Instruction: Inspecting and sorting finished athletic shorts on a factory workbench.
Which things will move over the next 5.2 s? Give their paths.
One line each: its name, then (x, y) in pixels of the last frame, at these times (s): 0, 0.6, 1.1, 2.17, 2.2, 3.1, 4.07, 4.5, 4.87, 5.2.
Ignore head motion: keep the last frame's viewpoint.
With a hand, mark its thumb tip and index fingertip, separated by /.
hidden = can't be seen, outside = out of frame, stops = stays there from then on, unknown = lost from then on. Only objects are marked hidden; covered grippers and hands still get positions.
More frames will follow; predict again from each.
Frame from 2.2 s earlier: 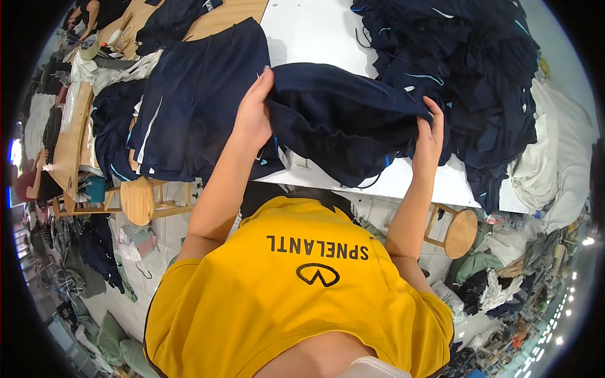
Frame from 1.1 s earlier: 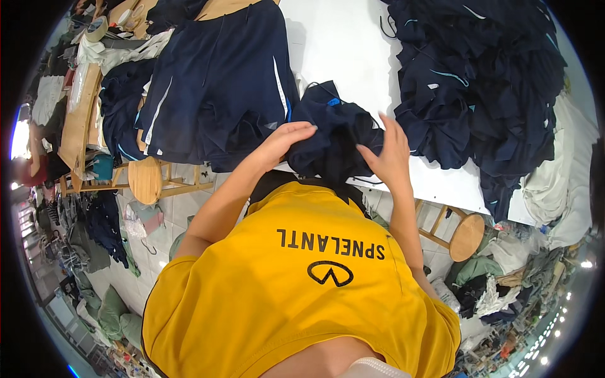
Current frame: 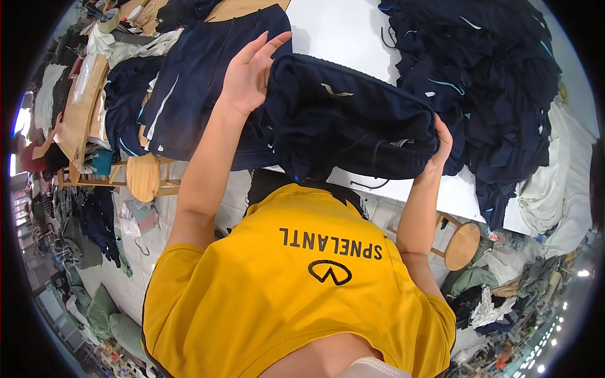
navy athletic shorts with blue trim: (348, 121) (362, 133) (339, 131) (289, 3) stops
navy athletic shorts with white stripes and gray patch: hidden hidden hidden (423, 122) (425, 123) (359, 119) (344, 118) (333, 121) stops
left hand: (265, 38)/(292, 38) (318, 123)/(328, 95) (352, 172)/(344, 134) (298, 58)/(307, 58) (309, 66)/(315, 63) (340, 159)/(333, 131) (320, 107)/(321, 108) (290, 122)/(294, 123) (289, 126)/(299, 125) (282, 125)/(293, 122)
right hand: (433, 118)/(423, 110) (434, 114)/(424, 103) (354, 159)/(343, 127) (423, 118)/(428, 117) (430, 117)/(433, 115) (357, 140)/(371, 135) (353, 139)/(363, 145) (356, 124)/(362, 122) (373, 132)/(370, 131) (378, 137)/(372, 131)

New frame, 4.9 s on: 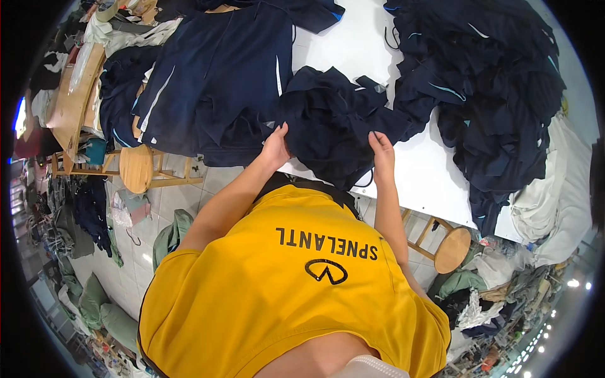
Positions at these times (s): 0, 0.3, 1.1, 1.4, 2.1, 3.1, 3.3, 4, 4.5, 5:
navy athletic shorts with white stripes and gray patch: (333, 125) (332, 125) (331, 127) (333, 124) (362, 103) (237, 86) (226, 84) stops
navy athletic shorts with drawstring: hidden hidden hidden hidden hidden hidden hidden (341, 111) (361, 121) (371, 128)
left hand: (286, 124)/(295, 123) (278, 123)/(289, 120) (270, 124)/(289, 120) (288, 128)/(285, 120) (286, 180)/(275, 157) (229, 53)/(218, 38) (227, 64)/(210, 53) (318, 101)/(320, 74) (338, 159)/(349, 142) (334, 151)/(343, 135)
right hand: (370, 134)/(367, 133) (375, 140)/(370, 134) (347, 152)/(348, 154) (336, 153)/(336, 160) (448, 34)/(446, 15) (323, 24)/(335, 12) (413, 8)/outside (386, 81)/(370, 75) (377, 103)/(394, 96) (420, 115)/(409, 103)

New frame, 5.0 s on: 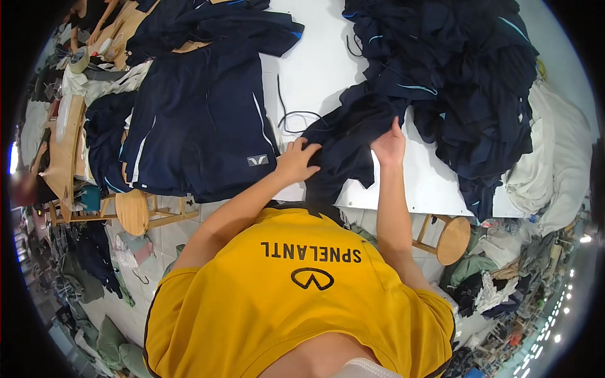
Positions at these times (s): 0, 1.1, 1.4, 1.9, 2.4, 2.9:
navy athletic shorts with blue trim: (248, 26) (248, 26) (248, 26) (248, 26) (242, 24) (264, 31)
navy athletic shorts with drawstring: (348, 140) (398, 157) (382, 141) (353, 120) outside (163, 27)
left hand: (315, 169)/(321, 152) (353, 241)/(352, 245) (358, 232)/(371, 197) (339, 89)/(350, 65) outside (147, 54)/(145, 59)
right hand: (393, 119)/(380, 109) (454, 138)/(427, 106) (451, 123)/(411, 83) (354, 179)/(339, 140) (280, 50)/(276, 39) (325, 54)/(330, 47)

